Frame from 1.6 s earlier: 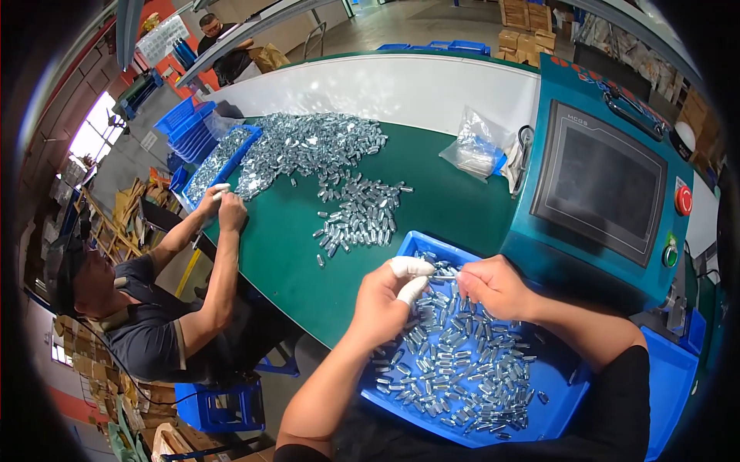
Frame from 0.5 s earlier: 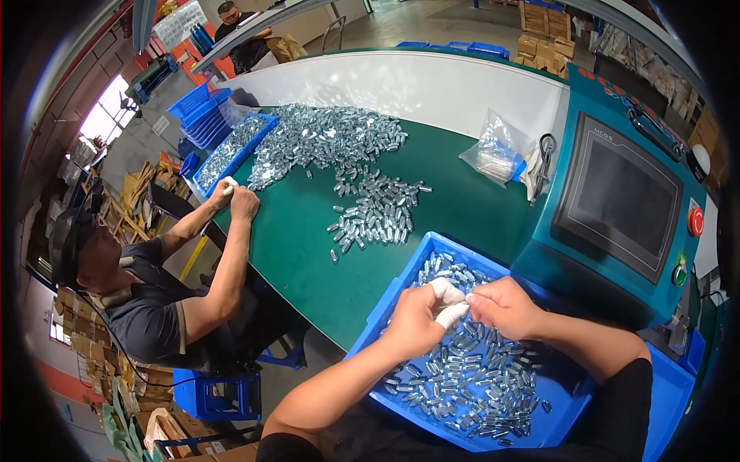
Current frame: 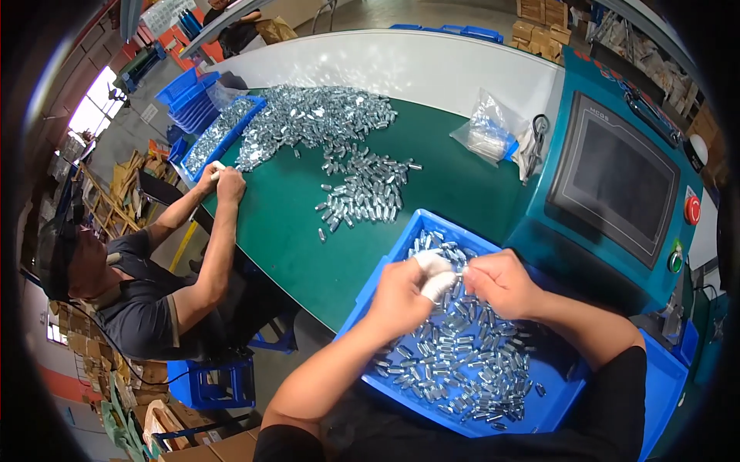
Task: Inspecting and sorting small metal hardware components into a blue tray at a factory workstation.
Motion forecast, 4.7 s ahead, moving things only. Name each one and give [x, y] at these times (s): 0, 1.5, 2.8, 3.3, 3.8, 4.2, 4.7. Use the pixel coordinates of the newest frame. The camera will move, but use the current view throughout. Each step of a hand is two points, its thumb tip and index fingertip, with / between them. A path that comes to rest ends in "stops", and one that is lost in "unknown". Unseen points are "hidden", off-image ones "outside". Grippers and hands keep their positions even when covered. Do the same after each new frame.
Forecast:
thin metal gauge rod: [460, 274] [445, 274] [454, 289] [461, 257] [454, 261] [463, 262] [459, 270]
small silver metal sleeve: [321, 234] [422, 273] [443, 292] hidden hidden hidden hidden
small silver metal sleeve: hidden hidden hidden [333, 231] [336, 226] [411, 246] [428, 274]
left hand: [449, 276]/[444, 272] [416, 265]/[422, 265] [454, 297]/[447, 292] [459, 316]/[453, 305] [341, 227]/[332, 230] [417, 246]/[417, 236] [435, 275]/[440, 266]
right hand: [467, 269]/[474, 290] [466, 269]/[470, 287] [458, 281]/[470, 309] [480, 253]/[482, 275] [474, 255]/[477, 277] [479, 256]/[482, 281] [475, 263]/[481, 288]

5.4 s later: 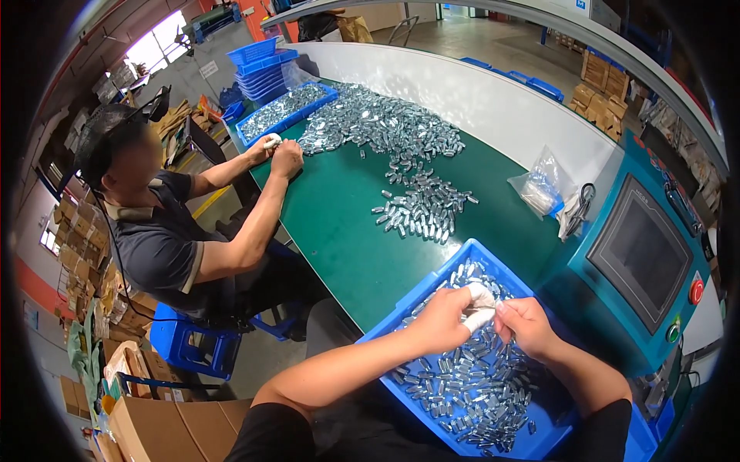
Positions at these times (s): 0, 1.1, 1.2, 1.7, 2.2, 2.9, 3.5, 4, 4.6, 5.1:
thin metal gauge rod: [493, 306] [491, 284] [492, 286] [498, 287] [490, 295] [489, 317] [494, 279] [488, 282] [484, 300] [489, 295]
small silver metal sleeve: hidden [383, 225] [385, 227] [474, 277] [469, 291] [479, 317] hidden hidden hidden hidden
small silver metal sleeve: hidden hidden hidden hidden hidden hidden hidden [393, 230] [465, 291] [468, 289]
left hand: [487, 314]/[489, 304] [383, 232]/[382, 223] [383, 232]/[381, 224] [467, 276]/[472, 270] [467, 294]/[473, 285] [482, 325]/[481, 319] [461, 301]/[460, 294] [392, 240]/[391, 224] [463, 293]/[464, 282] [468, 291]/[469, 285]
right hand: [498, 305]/[497, 330] [508, 285]/[502, 303] [509, 286]/[503, 304] [515, 287]/[510, 309] [509, 294]/[507, 315] [493, 313]/[494, 340] [511, 284]/[507, 301] [506, 286]/[502, 304] [502, 300]/[501, 318] [511, 297]/[510, 317]

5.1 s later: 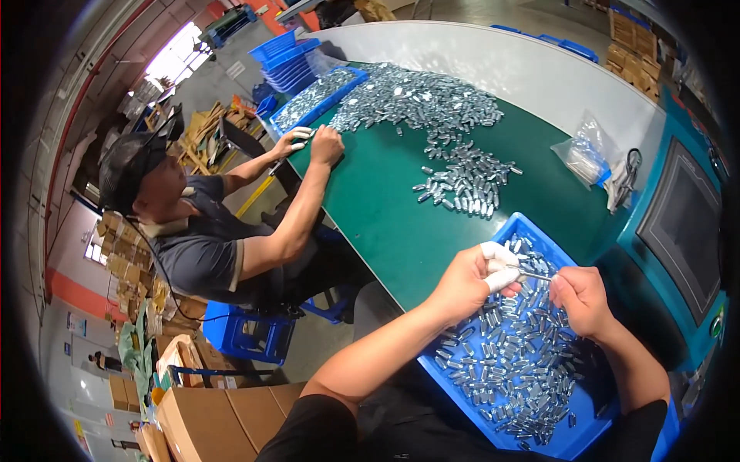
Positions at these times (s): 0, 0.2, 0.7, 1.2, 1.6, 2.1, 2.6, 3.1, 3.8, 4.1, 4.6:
thin metal gauge rod: [536, 275] [539, 284] [541, 296] [541, 291] [538, 265] [535, 266] [534, 275] [546, 274] [546, 293] [542, 275] [536, 260]
small silver metal sleeve: [515, 268] [522, 281] [529, 293] [530, 289] hidden hidden hidden hidden hidden hidden hidden
small silver metal sleeve: [424, 196] [424, 196] [424, 196] [424, 196] [424, 196] [420, 193] [514, 269] [523, 271] [530, 292] hidden hidden
left hand: [514, 270]/[516, 264] [527, 283]/[526, 277] [536, 298]/[532, 292] [529, 292]/[527, 286] [508, 301]/[514, 286] [421, 207]/[417, 190] [515, 272]/[516, 261] [528, 276]/[526, 265] [536, 300]/[533, 288] [519, 277]/[518, 274] [480, 212]/[486, 196]
right hand: [560, 277]/[558, 298] [554, 285]/[556, 302] [544, 296]/[547, 315] [550, 287]/[552, 311] [559, 269]/[556, 290] [554, 271]/[552, 292] [556, 275]/[555, 298] [561, 275]/[563, 297] [550, 289]/[553, 317] [559, 274]/[559, 297] [556, 264]/[551, 285]

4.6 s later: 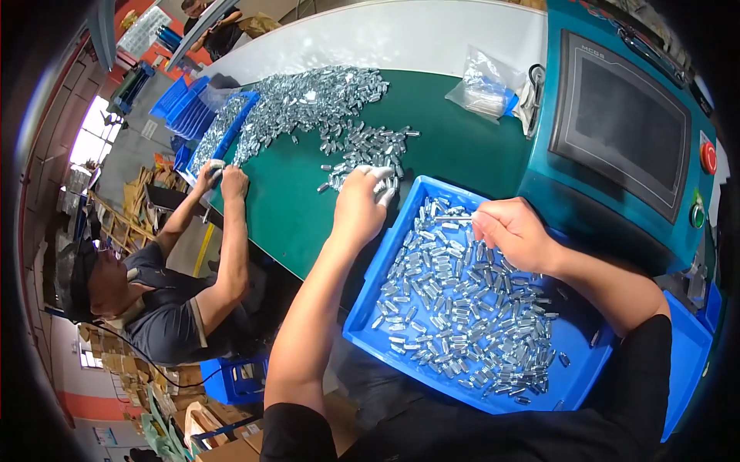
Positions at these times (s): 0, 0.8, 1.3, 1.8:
small silver metal sleeve: hidden [377, 204] [390, 207] [422, 234]
left hand: [389, 190]/[389, 171] [381, 210]/[378, 199] [382, 204]/[396, 200] [416, 234]/[423, 220]

